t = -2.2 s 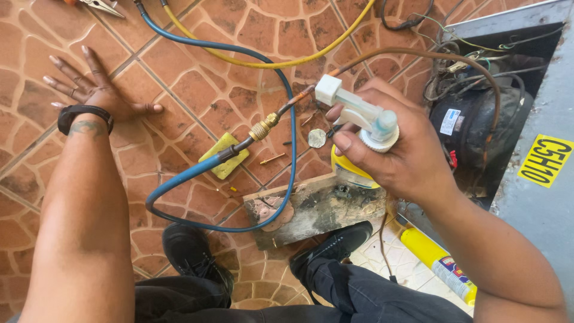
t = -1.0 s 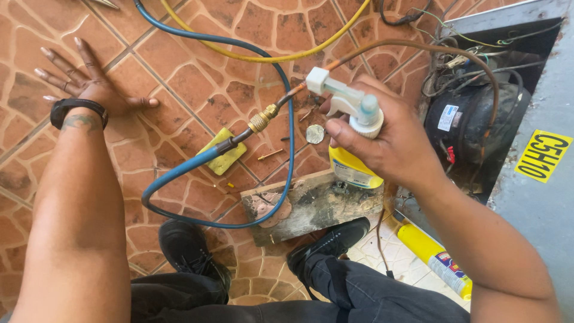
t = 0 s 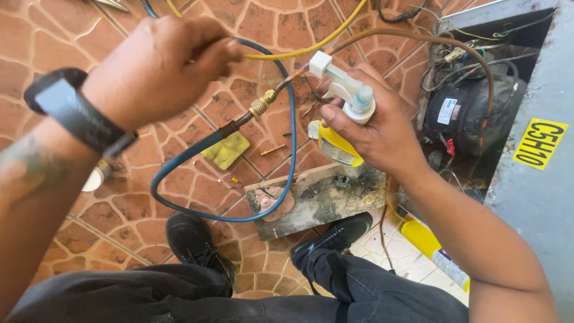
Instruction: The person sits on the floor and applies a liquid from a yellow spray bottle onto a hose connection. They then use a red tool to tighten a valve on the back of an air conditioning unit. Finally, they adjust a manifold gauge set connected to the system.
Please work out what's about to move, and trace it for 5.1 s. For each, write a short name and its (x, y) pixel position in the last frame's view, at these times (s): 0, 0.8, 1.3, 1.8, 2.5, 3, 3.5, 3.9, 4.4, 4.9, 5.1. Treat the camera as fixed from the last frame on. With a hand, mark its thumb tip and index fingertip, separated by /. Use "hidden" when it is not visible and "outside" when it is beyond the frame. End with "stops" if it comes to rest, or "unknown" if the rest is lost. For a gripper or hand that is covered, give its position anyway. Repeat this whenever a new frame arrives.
yellow spray bottle: (346, 124) (354, 139) (352, 143) (353, 140) (359, 136) (357, 133) (351, 135) (354, 134) (352, 137) (356, 135) (355, 133)
blue hose with brass fitting: (271, 210) (270, 223) (268, 231) (270, 234) stops
left hand: (228, 52)/(222, 57) (288, 81)/(286, 81) (284, 76)/(286, 74) (293, 79)/(284, 76) (273, 49)/(283, 78) (277, 53)/(278, 86) (274, 52)/(278, 72) (270, 47)/(277, 76) (266, 50)/(277, 76) (272, 54)/(271, 69) (285, 81)/(277, 70)

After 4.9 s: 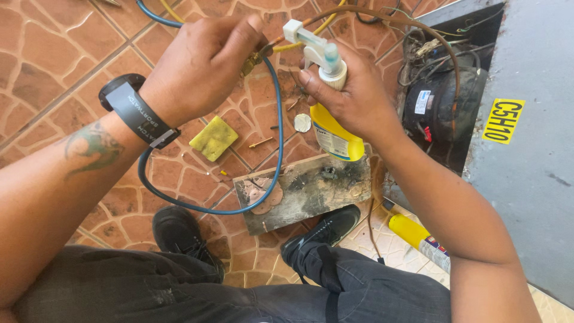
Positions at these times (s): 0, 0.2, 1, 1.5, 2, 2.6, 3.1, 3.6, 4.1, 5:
yellow spray bottle: (335, 106) (334, 105) (339, 98) (339, 95) (337, 95) (342, 91) (342, 92) (344, 92) stops
left hand: (253, 26)/(255, 48) (266, 52)/(260, 47) (255, 22)/(258, 44) (251, 19)/(258, 42) (255, 20)/(254, 46) (256, 23)/(245, 52) (251, 17)/(254, 44) (249, 14)/(254, 40) (244, 7)/(253, 37) (238, 23)/(229, 42)
right hand: (301, 75)/(307, 64) (301, 76)/(306, 65) (311, 67)/(315, 54) (310, 63)/(315, 51) (302, 62)/(309, 40) (310, 58)/(315, 41) (311, 61)/(317, 48) (316, 58)/(319, 44) (316, 59)/(322, 48) (315, 56)/(324, 41)

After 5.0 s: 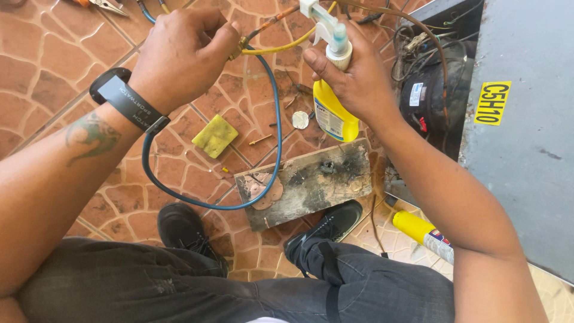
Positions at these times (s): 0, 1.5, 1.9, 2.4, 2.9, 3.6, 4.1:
left hand: (231, 27)/(223, 46) (246, 60)/(232, 37) (244, 62)/(231, 41) (252, 64)/(234, 42) (251, 67)/(234, 41) (246, 67)/(235, 43) (243, 67)/(234, 43)
right hand: (306, 55)/(315, 41) (291, 66)/(300, 42) (293, 65)/(305, 42) (294, 64)/(306, 43) (294, 66)/(306, 46) (297, 68)/(308, 48) (297, 69)/(307, 52)

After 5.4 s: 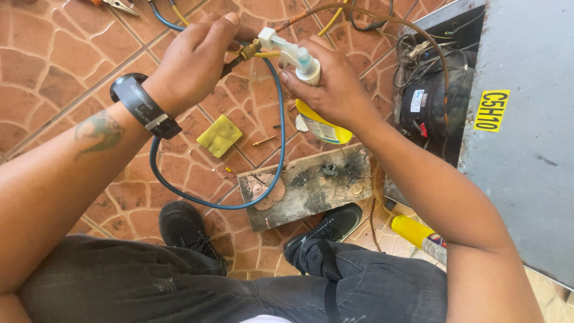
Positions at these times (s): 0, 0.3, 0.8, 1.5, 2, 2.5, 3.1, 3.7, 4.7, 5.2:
left hand: (226, 20)/(251, 39) (231, 19)/(256, 45) (232, 14)/(257, 44) (254, 45)/(262, 47) (239, 29)/(243, 39) (235, 19)/(246, 50) (235, 17)/(245, 46) (239, 18)/(248, 48) (237, 21)/(250, 55) (233, 13)/(245, 40)
right hand: (282, 77)/(291, 67) (279, 78)/(289, 68) (283, 76)/(291, 64) (288, 72)/(295, 60) (286, 73)/(294, 52) (282, 80)/(290, 67) (279, 82)/(283, 65) (277, 83)/(283, 67) (273, 89)/(284, 73) (276, 83)/(283, 67)

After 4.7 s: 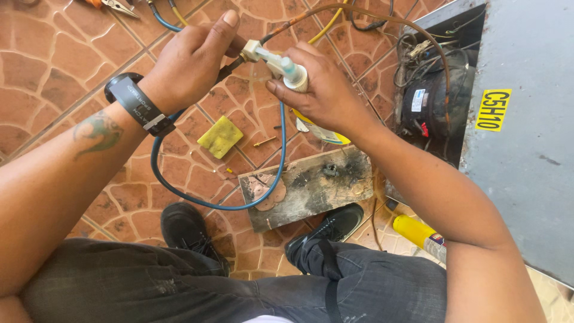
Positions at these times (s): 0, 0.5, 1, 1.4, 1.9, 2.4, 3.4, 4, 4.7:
yellow spray bottle: (308, 100) (310, 99) (310, 99) (312, 100) (313, 100) (317, 97) (320, 95) stops
left hand: (229, 19)/(244, 53) (225, 10)/(239, 38) (238, 24)/(244, 50) (223, 23)/(239, 52) (221, 7)/(229, 47) (229, 17)/(242, 44) (239, 1)/(254, 30) (256, 45)/(262, 35) (246, 8)/(261, 20)
right hand: (268, 87)/(279, 71) (271, 81)/(278, 64) (272, 80)/(280, 66) (273, 80)/(284, 67) (275, 81)/(283, 68) (282, 75)/(293, 64) (287, 72)/(297, 59) (287, 67)/(296, 51) (285, 64)/(295, 48)

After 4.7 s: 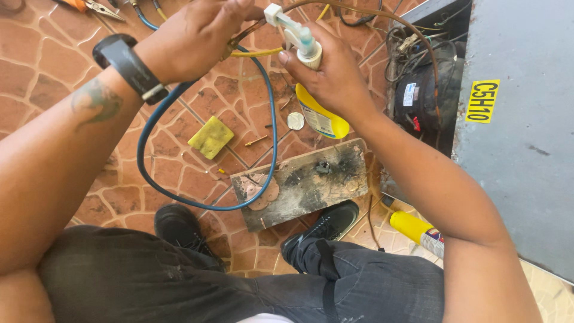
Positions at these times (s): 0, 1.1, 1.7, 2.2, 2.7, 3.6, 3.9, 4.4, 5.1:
blue hose with brass fitting: (255, 198) (254, 201) (255, 201) (255, 201) (256, 202) (254, 201) (254, 201) (256, 207) (254, 176)
left hand: (240, 1)/(257, 14) outside/(268, 36) outside/(259, 33) outside/(259, 33) outside/(256, 23) outside/(261, 33) outside/(263, 33) outside/(264, 40) outside/(266, 32)
right hand: (281, 58)/(291, 41) (278, 54)/(283, 36) (279, 59)/(289, 44) (277, 58)/(288, 45) (277, 56)/(288, 44) (290, 53)/(295, 39) (288, 55)/(293, 35) (285, 63)/(296, 53) (291, 71)/(295, 57)

